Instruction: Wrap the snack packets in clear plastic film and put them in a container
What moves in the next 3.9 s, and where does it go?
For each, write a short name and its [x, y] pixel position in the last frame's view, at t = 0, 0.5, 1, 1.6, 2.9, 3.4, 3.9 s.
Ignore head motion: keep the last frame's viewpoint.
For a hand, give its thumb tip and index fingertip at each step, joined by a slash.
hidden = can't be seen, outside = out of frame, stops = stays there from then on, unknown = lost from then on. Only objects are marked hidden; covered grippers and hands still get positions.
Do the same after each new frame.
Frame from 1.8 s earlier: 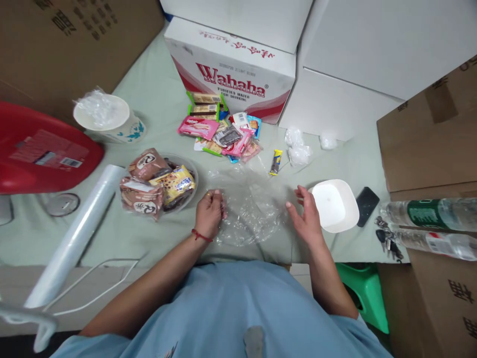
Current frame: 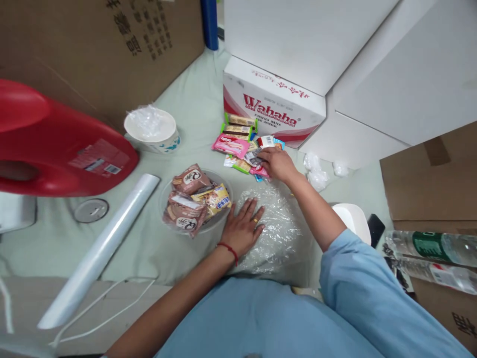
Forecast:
clear plastic film sheet: [270, 227] [270, 227] [270, 227] [271, 232] [266, 213] [276, 218] [265, 217]
dark snack packet: [254, 159] [272, 208] [270, 220] [275, 229] [278, 223] [275, 223] [266, 219]
left hand: [262, 225]/[264, 208] [262, 223]/[263, 204] [261, 222]/[261, 204] [244, 239]/[260, 220] [237, 251]/[236, 233] [265, 227]/[270, 216] [255, 210]/[240, 198]
right hand: [262, 161]/[256, 155] [280, 219]/[275, 212] [272, 229]/[264, 214] [284, 259]/[282, 233] [279, 196]/[281, 179] [285, 206]/[278, 205] [277, 237]/[261, 231]

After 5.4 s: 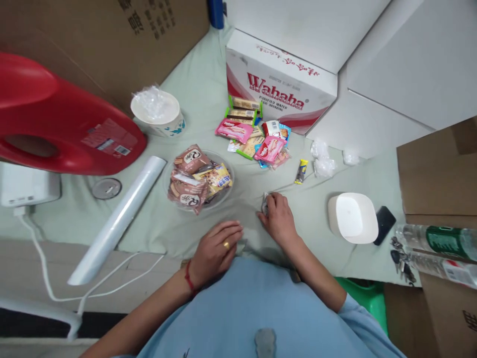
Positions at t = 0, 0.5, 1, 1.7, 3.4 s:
clear plastic film sheet: [266, 204] [234, 170] [208, 176] [249, 182] hidden
dark snack packet: [266, 205] [236, 171] [209, 176] [248, 181] hidden
clear round container of snacks: [200, 181] [200, 181] [197, 183] [228, 185] hidden
left hand: [234, 241]/[249, 235] [151, 201]/[145, 195] [164, 185]/[164, 194] [173, 185]/[187, 195] [194, 134]/[164, 117]
right hand: [261, 210]/[262, 200] [235, 156]/[215, 155] [214, 159]/[206, 148] [256, 185]/[250, 180] [410, 199]/[413, 200]

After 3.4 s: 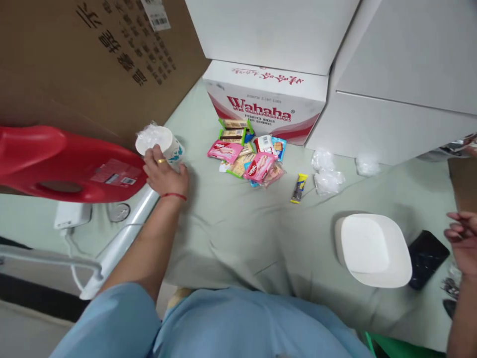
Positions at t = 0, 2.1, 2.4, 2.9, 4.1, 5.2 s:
white paper cup with blue print: [161, 146] [279, 252] [309, 266] outside hidden hidden
large crumpled plastic wad: [151, 136] [389, 166] [393, 171] stops
crinkled clear plastic film sheet: [328, 182] [328, 182] [328, 182] [328, 182] [328, 182] [276, 214]
left hand: [186, 160]/[160, 148] [263, 268]/[269, 270] [289, 278]/[291, 284] [269, 261]/[276, 255] [271, 226]/[278, 231] [267, 217]/[267, 221]
right hand: [467, 228]/[473, 230] [378, 180]/[393, 175] [348, 285]/[343, 259] outside [361, 182]/[357, 181] [285, 215]/[289, 219]

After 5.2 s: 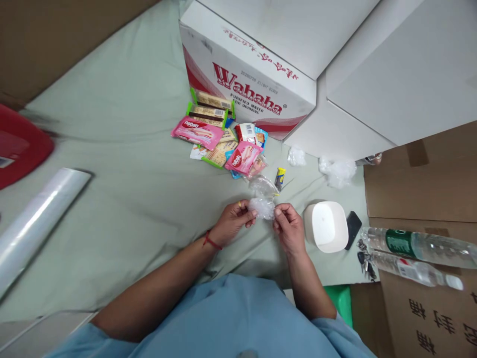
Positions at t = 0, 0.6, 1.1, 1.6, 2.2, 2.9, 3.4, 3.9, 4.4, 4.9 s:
crinkled clear plastic film sheet: [262, 208] [258, 206] [269, 212] [262, 210] [257, 211] [269, 206] [269, 208] [273, 221] [272, 224] [264, 223]
left hand: [258, 212]/[253, 215] [261, 217]/[255, 213] [251, 206]/[248, 208] [256, 212]/[251, 213] [249, 200]/[245, 209] [250, 201]/[247, 206] [265, 213]/[257, 220] [269, 223]/[257, 224] [257, 221]/[244, 223] [252, 226]/[239, 222]
right hand: [278, 208]/[277, 212] [263, 213]/[266, 215] [291, 208]/[292, 212] [269, 209]/[271, 211] [273, 221]/[274, 224] [287, 202]/[282, 208] [282, 211]/[280, 207] [295, 224]/[290, 232] [306, 225]/[298, 228] [275, 242]/[273, 213]

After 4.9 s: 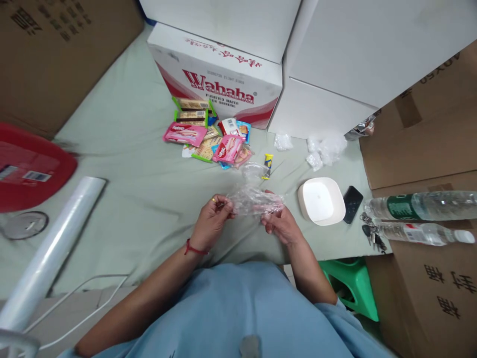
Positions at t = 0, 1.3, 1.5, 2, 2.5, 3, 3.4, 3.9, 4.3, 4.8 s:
crinkled clear plastic film sheet: [253, 203] [248, 194] [252, 200] [251, 203] [230, 212] [231, 225] [234, 223] [232, 213] [236, 212] [236, 215]
left hand: [236, 203]/[228, 204] [215, 211]/[203, 205] [216, 215]/[217, 197] [234, 215]/[233, 202] [204, 202]/[198, 202] [193, 219]/[185, 198] [223, 216]/[223, 209] [190, 195]/[188, 197] [208, 204]/[204, 191] [206, 204]/[180, 176]
right hand: [260, 216]/[262, 194] [285, 202]/[285, 201] [284, 203]/[283, 202] [279, 193]/[269, 194] [253, 217]/[253, 212] [252, 234]/[254, 210] [244, 208]/[238, 208] [268, 205]/[265, 206] [276, 197]/[274, 200] [273, 202]/[272, 205]

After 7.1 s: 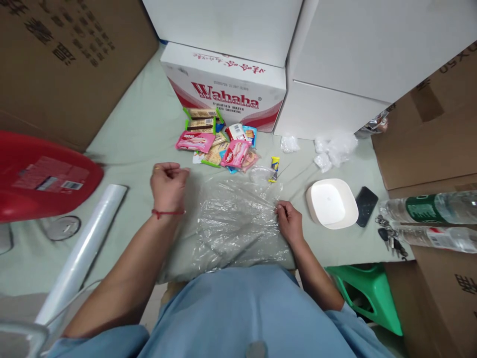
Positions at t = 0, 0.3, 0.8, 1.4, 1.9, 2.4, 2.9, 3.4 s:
crinkled clear plastic film sheet: [237, 221] [249, 221] [241, 220] [241, 220] [241, 220] [240, 217] [234, 217] [234, 217]
small clear plastic scrap: [261, 175] [261, 175] [263, 175] [307, 139] [308, 145] stops
pink wafer packet: [195, 142] [195, 142] [195, 142] [195, 142] [195, 142] [195, 142] [192, 141] [207, 161]
left hand: [192, 170]/[183, 167] [230, 212]/[231, 200] [221, 218]/[223, 201] [221, 218]/[223, 200] [220, 216]/[221, 197] stops
right hand: [279, 205]/[275, 205] [278, 203]/[279, 198] [279, 179]/[285, 167] [300, 144]/[304, 134] [260, 198]/[253, 190] [269, 192]/[264, 195] [205, 145]/[200, 136] [227, 166]/[221, 147]

